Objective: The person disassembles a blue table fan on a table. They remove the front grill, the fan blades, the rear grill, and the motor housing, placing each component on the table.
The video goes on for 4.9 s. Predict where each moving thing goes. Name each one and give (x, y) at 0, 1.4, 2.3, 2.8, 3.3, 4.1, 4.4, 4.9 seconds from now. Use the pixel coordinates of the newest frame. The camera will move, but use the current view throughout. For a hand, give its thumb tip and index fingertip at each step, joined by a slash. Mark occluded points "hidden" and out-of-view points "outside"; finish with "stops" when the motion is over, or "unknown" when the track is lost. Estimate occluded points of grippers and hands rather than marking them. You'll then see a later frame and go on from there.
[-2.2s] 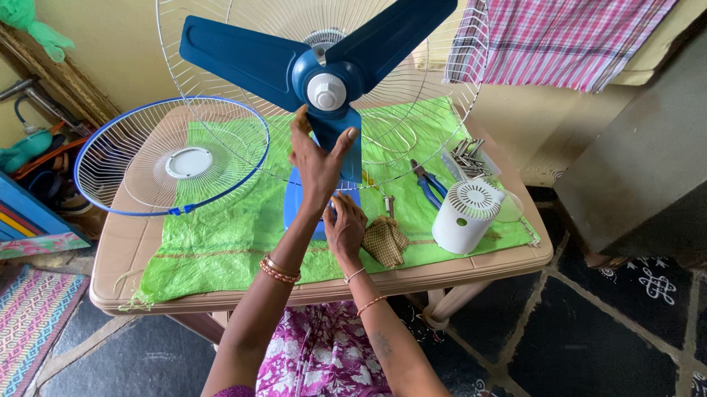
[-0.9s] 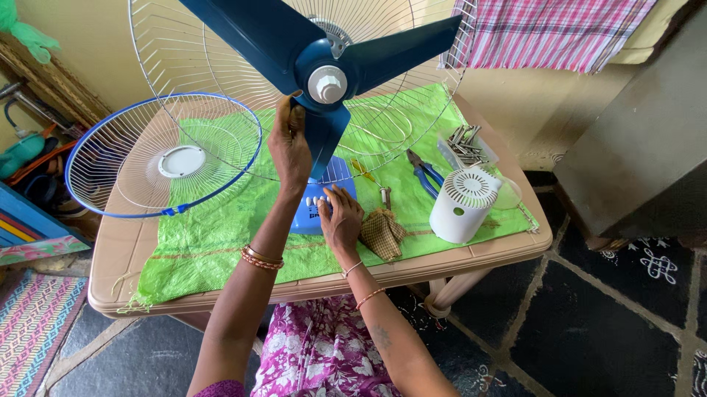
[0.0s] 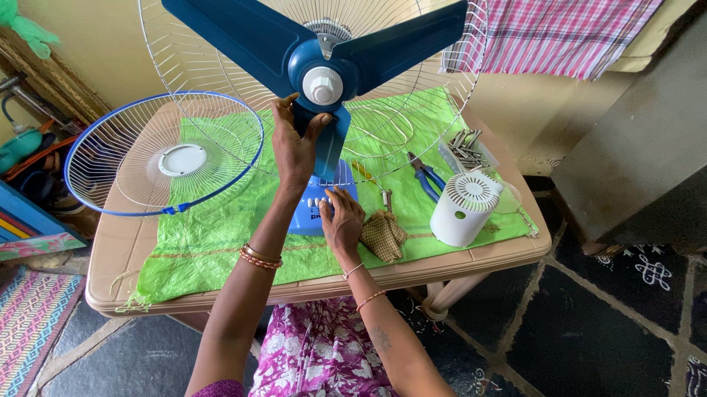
blue table fan: (323, 105) (323, 104) (322, 106) (326, 105) (332, 102) (346, 112) (341, 110) (348, 109)
brown woven cloth: (382, 236) (382, 236) (382, 236) (382, 236) (382, 236) (360, 237) (344, 189) (308, 171)
left hand: (332, 116)/(297, 97) (321, 167)/(321, 165) (322, 163)/(319, 164) (321, 158)/(317, 164) (312, 175)/(313, 158) (318, 188)/(323, 165) (316, 184)/(321, 168) (315, 192)/(321, 169)
right hand: (322, 202)/(329, 190) (322, 202)/(328, 190) (322, 202)/(329, 190) (321, 202)/(328, 190) (325, 200)/(332, 186) (354, 256)/(356, 233) (348, 201)/(347, 180) (310, 183)/(290, 168)

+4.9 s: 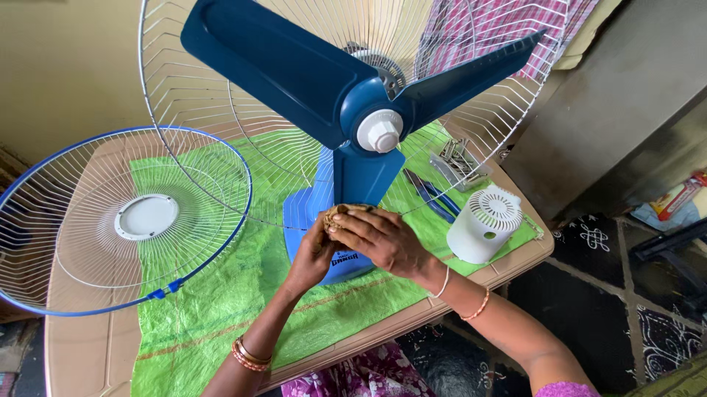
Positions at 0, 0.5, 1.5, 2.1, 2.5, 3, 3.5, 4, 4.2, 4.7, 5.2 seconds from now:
blue table fan: (365, 137) (362, 138) (356, 135) (349, 145) (342, 141) (342, 138) (306, 138) (291, 149) (293, 149) (294, 148) (302, 145)
brown woven cloth: (342, 221) (371, 229) (416, 263) stops
left hand: (341, 236)/(344, 209) (343, 239)/(343, 204) (360, 248)/(368, 237) (339, 227)/(310, 198) (356, 202)/(314, 186) (347, 187)/(326, 170) (327, 207)/(316, 193) (351, 221)/(344, 199) (354, 224)/(338, 197) (348, 240)/(321, 216) (354, 239)/(326, 216)
right hand: (348, 235)/(326, 223) (376, 244)/(361, 231) (395, 213)/(398, 211) (402, 206)/(403, 203) (405, 206)/(404, 202) (404, 204)/(402, 201) (402, 208)/(402, 205) (405, 208)/(404, 202) (405, 207)/(405, 200) (404, 208)/(407, 200) (474, 229)/(496, 186)

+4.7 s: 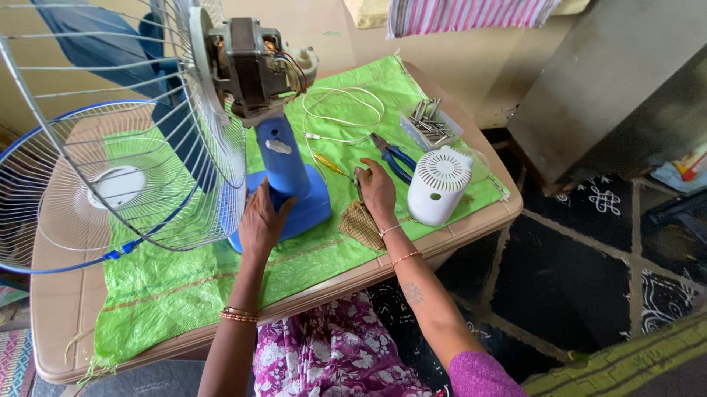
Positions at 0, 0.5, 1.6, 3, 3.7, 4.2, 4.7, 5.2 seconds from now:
blue table fan: (232, 110) (241, 108) (234, 108) (231, 115) (248, 113) (278, 94) (289, 91) (285, 97)
white motor cover: (439, 186) (448, 185) (440, 187) (440, 186) (444, 185) (456, 182) stops
left hand: (295, 201)/(268, 179) (302, 200)/(274, 178) (296, 202)/(271, 179) (296, 198)/(269, 179) (295, 200)/(267, 179) (279, 192)/(278, 173) (277, 193)/(277, 178) (222, 168)/(243, 157)
right hand: (357, 171)/(361, 162) (418, 188)/(443, 143) (424, 199)/(443, 150) (424, 195)/(445, 149) (428, 194)/(448, 148) (436, 190)/(455, 145) stops

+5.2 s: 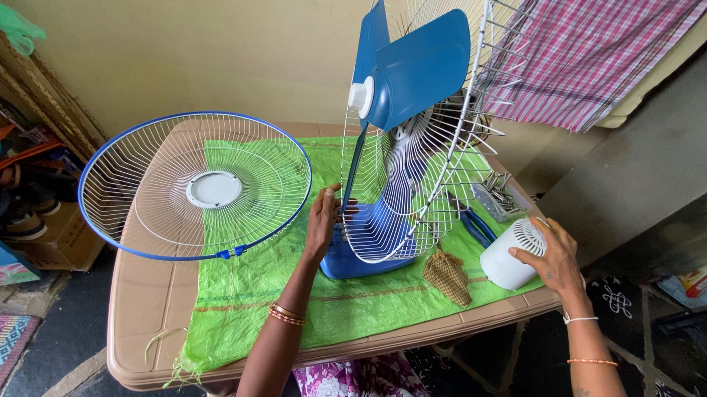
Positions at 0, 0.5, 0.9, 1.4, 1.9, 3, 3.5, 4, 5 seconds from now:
blue table fan: (403, 143) (403, 143) (398, 148) (388, 150) (349, 153) (352, 154) (370, 152) (372, 149) (364, 152)
white motor cover: (515, 254) (514, 255) (515, 254) (519, 258) (522, 257) (516, 253) (526, 179) (508, 138) (495, 130)
left hand: (328, 190)/(339, 184) (342, 195)/(337, 174) (344, 199)/(341, 176) (338, 200)/(345, 198) (300, 201)/(334, 219) (333, 208)/(328, 213) (352, 211)/(352, 208) (352, 211)/(351, 209) (337, 214)/(333, 205)
right hand: (511, 255)/(533, 220) (509, 255)/(533, 221) (509, 256)/(531, 222) (510, 261)/(536, 227) (508, 263)/(532, 229) (504, 259)/(527, 226) (579, 184)/(552, 166) (582, 139)/(524, 140) (553, 149)/(525, 111)

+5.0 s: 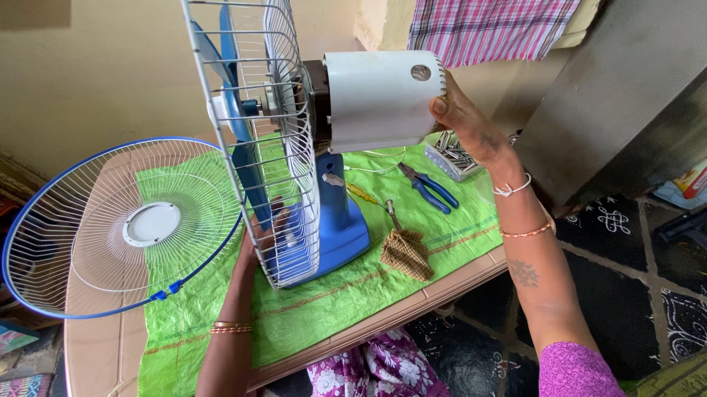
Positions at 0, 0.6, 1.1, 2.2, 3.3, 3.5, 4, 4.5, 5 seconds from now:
blue table fan: (296, 146) (299, 149) (282, 147) (296, 155) (288, 162) (276, 165) (265, 164) (273, 158) (279, 148)
white motor cover: (383, 99) (360, 111) (358, 103) (394, 96) (361, 107) (349, 104) stops
left hand: (285, 216)/(282, 207) (267, 217)/(265, 179) (275, 216)/(269, 193) (274, 209)/(266, 178) (272, 207)/(266, 179) (279, 202)/(266, 182) (284, 197)/(294, 187) (227, 206)/(227, 203) (184, 123)/(199, 87)
right hand: (437, 109)/(418, 67) (403, 121)/(403, 77) (401, 136)/(413, 85) (436, 116)/(418, 100) (403, 135)/(401, 94) (395, 129)/(402, 85) (392, 128)/(402, 82) (391, 126)/(398, 83) (407, 128)/(402, 70)

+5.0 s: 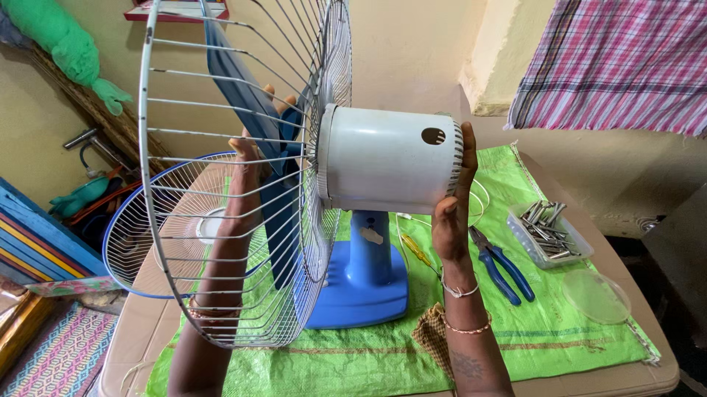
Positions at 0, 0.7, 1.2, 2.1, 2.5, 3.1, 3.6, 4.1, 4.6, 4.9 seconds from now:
blue table fan: (323, 187) (325, 188) (321, 190) (317, 186) (314, 187) (310, 175) (317, 178) (308, 178) (307, 185) (304, 193)
white motor cover: (393, 160) (399, 159) (394, 161) (389, 158) (388, 162) (386, 157) (391, 158) (380, 157) (376, 160) (374, 165)
left hand: (231, 152)/(265, 117) (263, 139)/(283, 132) (244, 161)/(262, 158) (237, 182)/(251, 172) (235, 183)/(247, 171) (231, 182)/(242, 169) (228, 185)/(237, 169) (230, 186)/(237, 169) (239, 181)/(244, 161) (241, 169)/(248, 148)
right hand: (452, 206)/(469, 132) (449, 196)/(472, 133) (445, 199)/(469, 137) (429, 207)/(466, 148) (420, 209)/(464, 150) (406, 213)/(455, 153) (417, 209)/(466, 149) (394, 205)/(456, 147) (410, 205)/(455, 135) (407, 221)/(455, 150)

